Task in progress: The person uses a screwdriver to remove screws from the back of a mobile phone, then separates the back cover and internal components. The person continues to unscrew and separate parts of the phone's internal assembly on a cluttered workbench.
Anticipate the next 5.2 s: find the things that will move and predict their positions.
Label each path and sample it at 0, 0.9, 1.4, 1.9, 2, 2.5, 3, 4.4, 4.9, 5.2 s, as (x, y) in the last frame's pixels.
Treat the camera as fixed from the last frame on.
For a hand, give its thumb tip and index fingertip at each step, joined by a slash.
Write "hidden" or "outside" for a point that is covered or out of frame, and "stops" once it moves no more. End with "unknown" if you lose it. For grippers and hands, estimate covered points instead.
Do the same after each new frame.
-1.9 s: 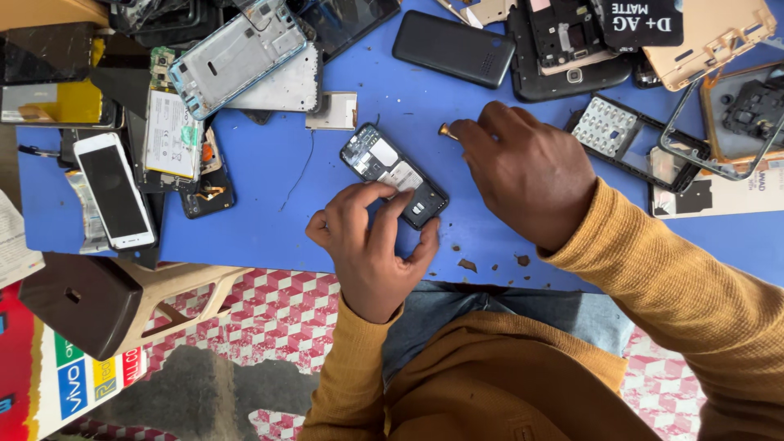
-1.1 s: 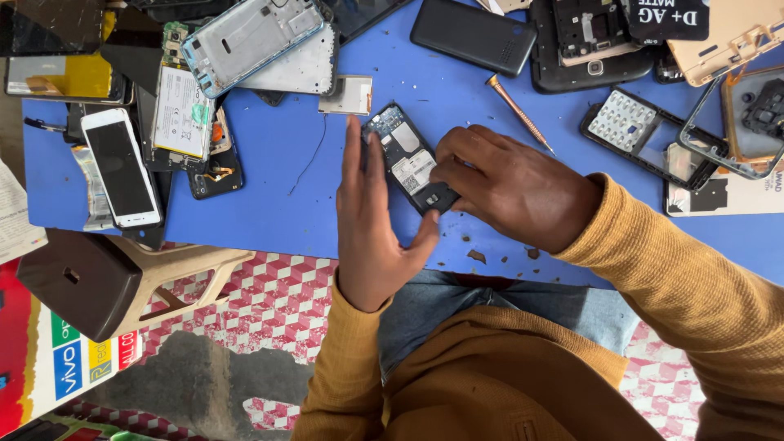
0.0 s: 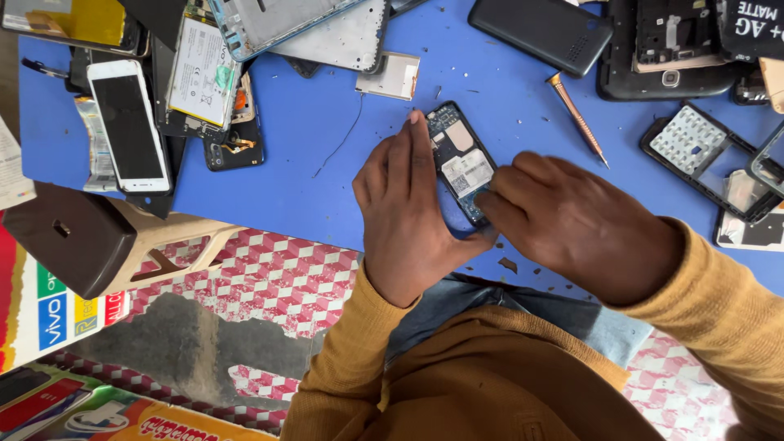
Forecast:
copper-coloured screwdriver: (578, 119) (578, 119) (578, 119) (578, 119) (578, 119) hidden hidden (572, 132) (541, 163) (518, 196)
small black plastic camera cover: (480, 206) (514, 138) (513, 117) (515, 108) (518, 103) (532, 83) (539, 93) hidden (614, 119) (614, 119)
left hand: (497, 224)/(416, 118) (505, 221)/(418, 131) (509, 217)/(416, 128) (508, 215)/(420, 123) (508, 213)/(419, 122) (505, 212)/(417, 124) (507, 214)/(422, 127) (452, 207)/(409, 134) (483, 222)/(407, 135) (494, 221)/(402, 130)
right hand: (520, 230)/(495, 200) (535, 154)/(535, 120) (539, 117)/(542, 109) (541, 114)/(542, 107) (547, 109)/(550, 100) (558, 101)/(570, 76) (560, 105)/(573, 72) (571, 126)/(566, 101) (547, 167)/(528, 155) (521, 180)/(491, 162)

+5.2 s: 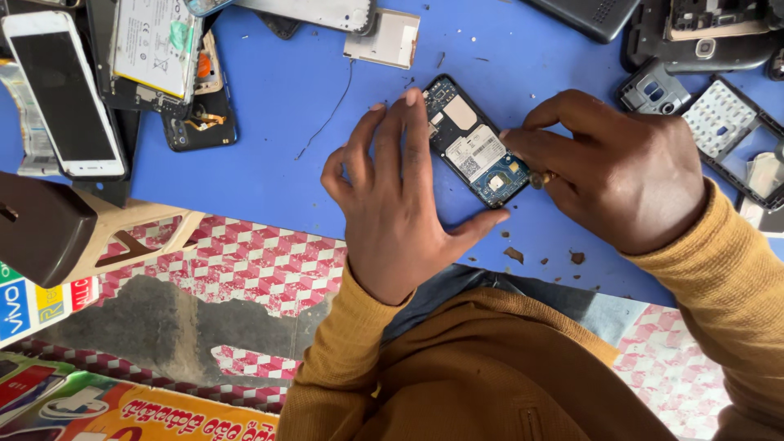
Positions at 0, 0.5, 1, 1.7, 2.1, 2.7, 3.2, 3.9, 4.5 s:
opened keypad phone with exposed circuit board: (474, 142) (474, 140) (491, 159) (495, 156) (496, 154) (500, 157) stops
copper-coloured screwdriver: (538, 178) (535, 178) (543, 178) (534, 169) (535, 170) (533, 179) (506, 192) (502, 198) (500, 187)
left hand: (513, 207)/(413, 96) (509, 208)/(414, 92) (515, 215)/(421, 106) (473, 187)/(452, 121) (471, 188)/(451, 127) (473, 189)/(453, 129) (470, 187)/(453, 128) (472, 190)/(452, 131) (470, 187)/(461, 179)
right hand: (546, 161)/(516, 139) (538, 153)/(509, 132) (548, 152)/(531, 121) (530, 172)/(540, 151) (528, 175)/(540, 152) (515, 185)/(534, 162) (501, 193)/(512, 156) (503, 228)/(505, 218) (499, 209)/(519, 189)

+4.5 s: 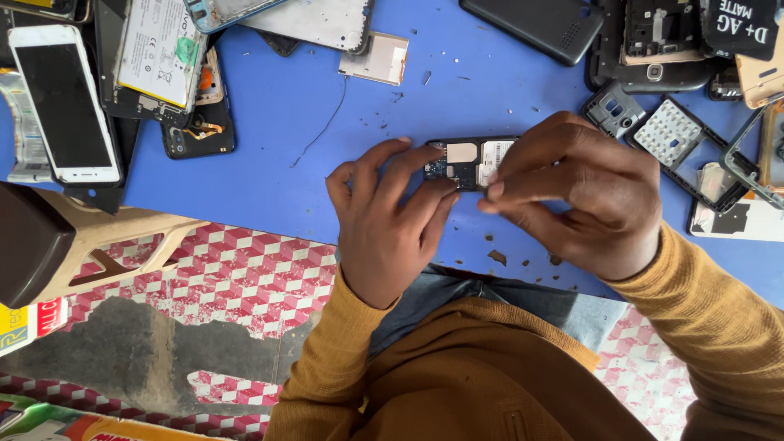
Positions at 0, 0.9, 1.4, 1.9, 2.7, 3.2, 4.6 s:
copper-coloured screwdriver: (483, 191) hidden hidden hidden (473, 196) (498, 196) (524, 222)
left hand: (455, 196)/(446, 188) (450, 196)/(444, 193) (449, 191)/(442, 191) (450, 192)/(442, 190) (462, 202)/(460, 139) (462, 195)/(459, 128) (467, 205)/(471, 125)
right hand: (482, 212)/(499, 192) (481, 222)/(491, 202) (485, 213)/(503, 193) (494, 209)/(498, 200) (482, 216)/(477, 211) (493, 201)/(485, 191) (512, 209)/(511, 190)

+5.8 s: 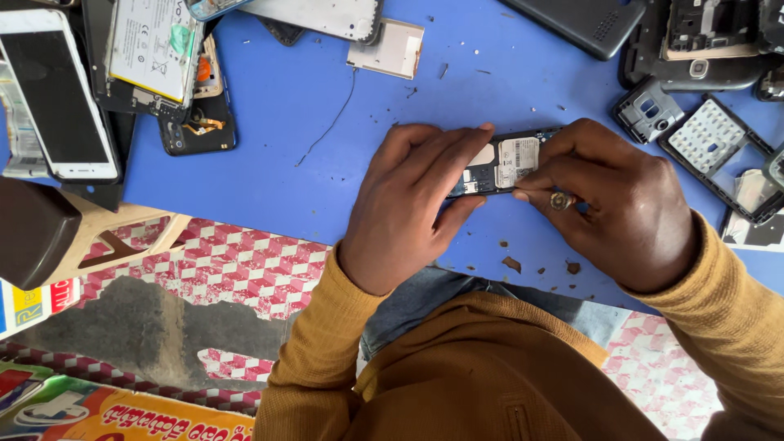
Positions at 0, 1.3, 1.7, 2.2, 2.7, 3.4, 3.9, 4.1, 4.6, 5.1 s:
copper-coloured screwdriver: (545, 196) (531, 192) (529, 193) (511, 196) (514, 196) (508, 199) (506, 197) (500, 194) (517, 193) (503, 200)
left hand: (480, 201)/(486, 125) (470, 193)/(458, 190) (470, 193)/(458, 190) (469, 192)/(455, 194) (468, 193)/(454, 193) (471, 192)/(457, 182) stops
right hand: (526, 200)/(526, 182) (528, 201)/(551, 201) (525, 203)/(532, 182) (505, 221)/(536, 200) (494, 221)/(525, 198) (490, 227)/(518, 210) (504, 214)/(525, 196) (501, 228)/(519, 199) (511, 214)/(532, 191) (504, 214)/(513, 211)

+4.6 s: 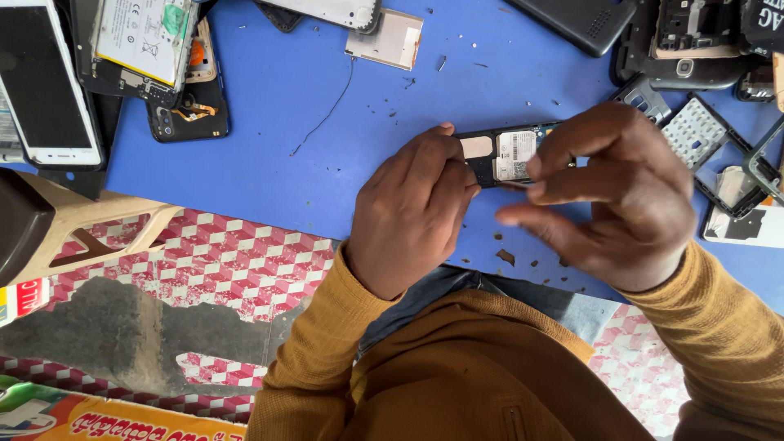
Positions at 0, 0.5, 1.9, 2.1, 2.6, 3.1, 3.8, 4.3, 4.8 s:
opened keypad phone with exposed circuit board: (500, 156) (497, 157) (500, 153) (498, 151) (497, 151) (497, 152) (500, 154) (498, 156) (501, 120)
copper-coloured screwdriver: (521, 185) (508, 191) (506, 181) (517, 184) (518, 188) (516, 183) (515, 186) (495, 238) hidden
left hand: (474, 184)/(458, 175) (474, 185)/(457, 175) (476, 184)/(460, 175) (474, 184)/(457, 176) (474, 182)/(456, 172) (473, 180)/(456, 170) (476, 182)/(459, 175) (471, 185)/(455, 181) (463, 153)/(452, 155)
right hand: (513, 206)/(537, 182) (507, 206)/(518, 202) (508, 203)/(519, 179) (518, 190)/(540, 168) (517, 188)/(527, 159) (531, 184)/(529, 160) (496, 225)/(526, 194) (547, 187)/(544, 190) (509, 280)/(485, 256)

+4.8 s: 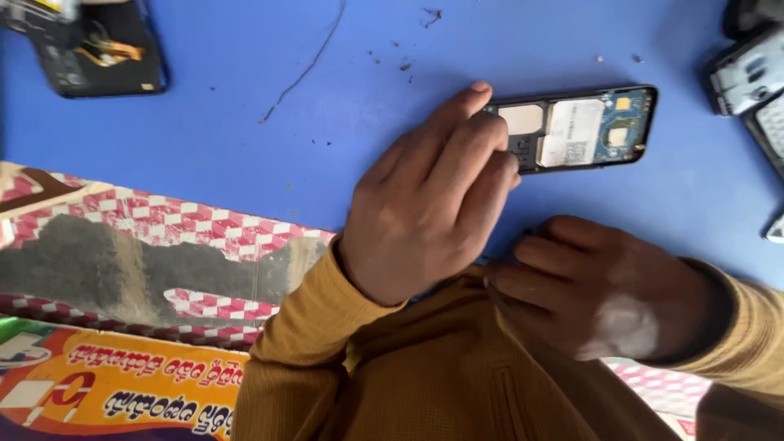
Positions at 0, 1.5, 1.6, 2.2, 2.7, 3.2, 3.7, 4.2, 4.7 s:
opened keypad phone with exposed circuit board: (557, 131) (562, 142) (562, 142) (560, 152) stops
left hand: (498, 167)/(483, 170) (512, 162)/(499, 163) (511, 166)/(497, 168) (351, 270)/(346, 270) (329, 196)/(331, 198) (345, 194)/(342, 192) (355, 78)/(353, 75) (353, 72)/(349, 71) (343, 157)/(331, 149)
right hand: (536, 305)/(509, 276) (689, 205)/(692, 223) (688, 208)/(692, 224) (693, 212)/(694, 222) (717, 212)/(712, 208) (723, 208)/(719, 202) (695, 208)/(698, 213) (710, 215)/(719, 212) (690, 246)/(704, 244)

